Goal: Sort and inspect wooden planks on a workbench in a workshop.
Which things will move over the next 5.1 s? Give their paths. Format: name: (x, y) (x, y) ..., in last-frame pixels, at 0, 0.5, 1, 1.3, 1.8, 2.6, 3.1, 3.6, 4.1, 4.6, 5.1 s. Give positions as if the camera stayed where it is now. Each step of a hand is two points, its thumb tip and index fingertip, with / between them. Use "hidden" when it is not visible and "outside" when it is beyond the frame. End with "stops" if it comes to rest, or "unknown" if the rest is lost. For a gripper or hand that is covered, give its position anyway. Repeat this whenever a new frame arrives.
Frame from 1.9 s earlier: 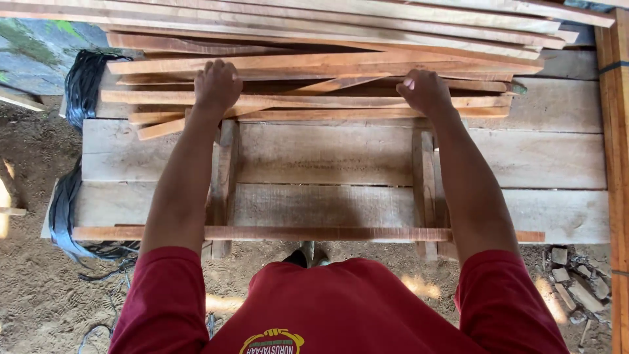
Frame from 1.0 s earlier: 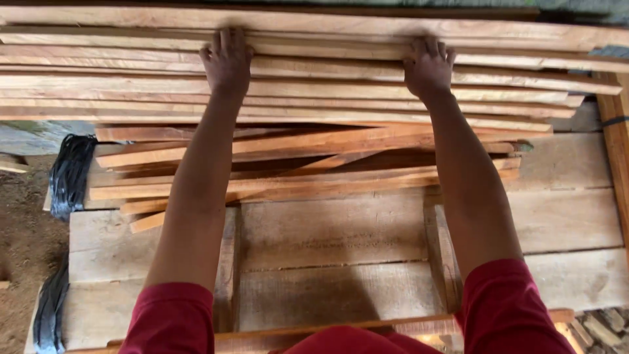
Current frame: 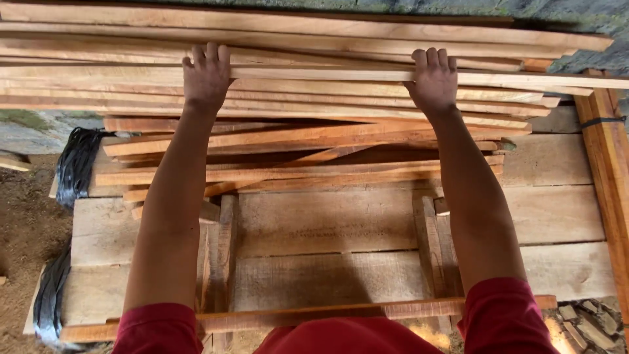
long pale wooden slat: (314, 73) (325, 143) (324, 235) (311, 252) (310, 262) (310, 272) (311, 263) (313, 322) (311, 307) (312, 302) (312, 295)
left hand: (222, 76)/(214, 57) (221, 146)/(233, 132) (250, 245)/(232, 223) (244, 258)/(234, 244) (252, 270)/(241, 251) (248, 267)/(237, 246) (251, 264)/(240, 248) (246, 316)/(235, 299) (259, 300)/(252, 289) (259, 288)/(259, 269) (199, 288)/(200, 279)
right hand: (410, 74)/(418, 58) (435, 139)/(438, 129) (391, 235)/(415, 218) (379, 249)/(388, 237) (370, 262)/(380, 243) (372, 262)/(378, 243) (376, 259)/(377, 240) (387, 302)/(386, 286) (375, 297)/(379, 289) (386, 295)/(378, 278) (428, 277)/(425, 274)

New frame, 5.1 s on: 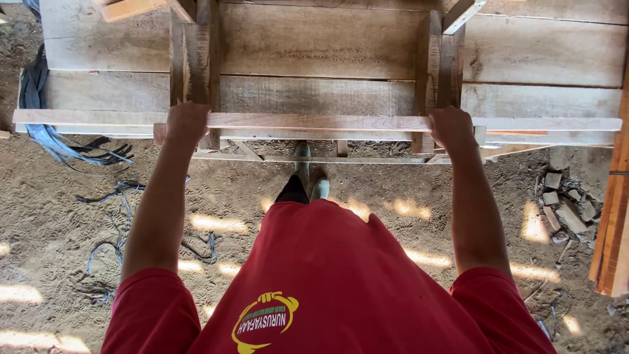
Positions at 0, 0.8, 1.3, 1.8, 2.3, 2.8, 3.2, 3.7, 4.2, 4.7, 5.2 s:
long pale wooden slat: (316, 122) (320, 118) (322, 124) (339, 131) (337, 129) (338, 120) stops
left hand: (203, 128)/(204, 119) (212, 121)/(212, 118) (221, 123)/(222, 124) (322, 138)/(323, 122) (245, 132)/(247, 118) (262, 121)/(252, 113) (254, 81)/(250, 86) outside outside outside outside
right hand: (436, 129)/(433, 128) (419, 131)/(422, 123) (418, 138)/(419, 129) (332, 140)/(337, 127) (408, 141)/(410, 123) (406, 123)/(416, 112) (412, 88)/(423, 88) outside outside outside outside

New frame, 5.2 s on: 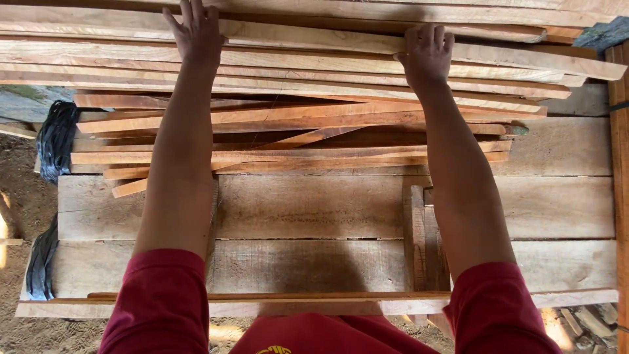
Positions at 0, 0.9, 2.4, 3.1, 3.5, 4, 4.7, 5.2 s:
long tan wooden slat with a brown side: (314, 37) (314, 142) (300, 242) (291, 246) (282, 257) (276, 265) (274, 278) (271, 264)
left hand: (224, 38)/(205, 11) (213, 121)/(209, 117) (255, 231)/(246, 220) (252, 233)/(246, 217) (244, 244)/(238, 225) (233, 250)/(232, 242) (234, 287)/(224, 280) (225, 253)/(221, 243)
right hand: (397, 55)/(415, 31) (433, 132)/(432, 125) (371, 236)/(384, 225) (371, 236)/(381, 223) (378, 245)/(382, 231) (373, 253)/(378, 241) (371, 255)/(381, 252) (369, 254)/(377, 244)

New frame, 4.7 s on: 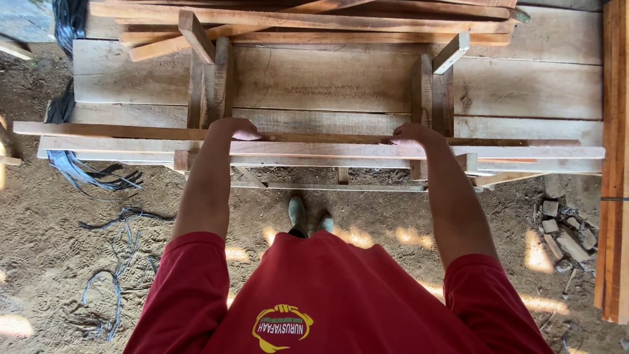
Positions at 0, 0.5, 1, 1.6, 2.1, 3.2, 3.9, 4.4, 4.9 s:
long tan wooden slat with a brown side: (300, 138) (298, 125) (296, 140) (294, 137) (294, 134) (317, 145) stops
left hand: (264, 137)/(252, 141) (251, 125)/(248, 115) (255, 139)/(249, 135) (257, 136)/(243, 142) (256, 130)/(245, 129) (256, 115)/(246, 135) (265, 82)/(255, 89) outside outside
right hand: (387, 139)/(396, 142) (387, 130)/(395, 123) (389, 143)/(392, 140) (385, 140)/(391, 143) (385, 133)/(393, 130) (397, 119)/(407, 135) (402, 71)/(407, 75) outside outside

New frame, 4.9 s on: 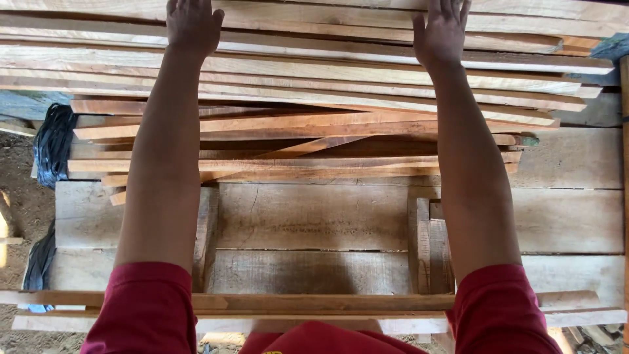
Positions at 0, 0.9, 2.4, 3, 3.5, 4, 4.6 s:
long wooden slat with a golden-brown face: (314, 17) (327, 75) (301, 324) (296, 324) (296, 332) (292, 330) (301, 332)
left hand: (219, 16)/outside (217, 73)/(206, 55) (252, 309)/(239, 296) (260, 309)/(248, 293) (258, 313)/(244, 299) (253, 310)/(246, 300) (248, 315)/(241, 303)
right hand: (414, 17)/outside (428, 67)/(430, 64) (394, 309)/(402, 294) (395, 296)/(403, 290) (381, 308)/(403, 299) (384, 311)/(394, 300) (392, 303)/(398, 300)

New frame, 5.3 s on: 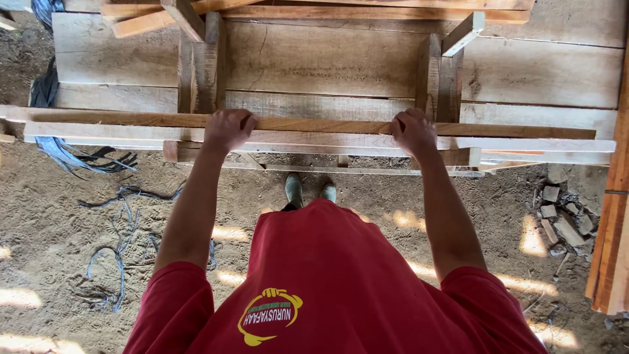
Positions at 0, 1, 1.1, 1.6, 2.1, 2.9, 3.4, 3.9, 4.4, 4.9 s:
left hand: (256, 119)/(253, 121) (229, 107)/(221, 119) (228, 105)/(222, 118) (231, 105)/(228, 122) (237, 101)/(228, 114) outside outside outside outside outside
right hand: (391, 122)/(397, 124) (417, 112)/(424, 117) (417, 111)/(424, 116) (425, 108)/(429, 116) (407, 105)/(419, 116) outside outside outside outside outside

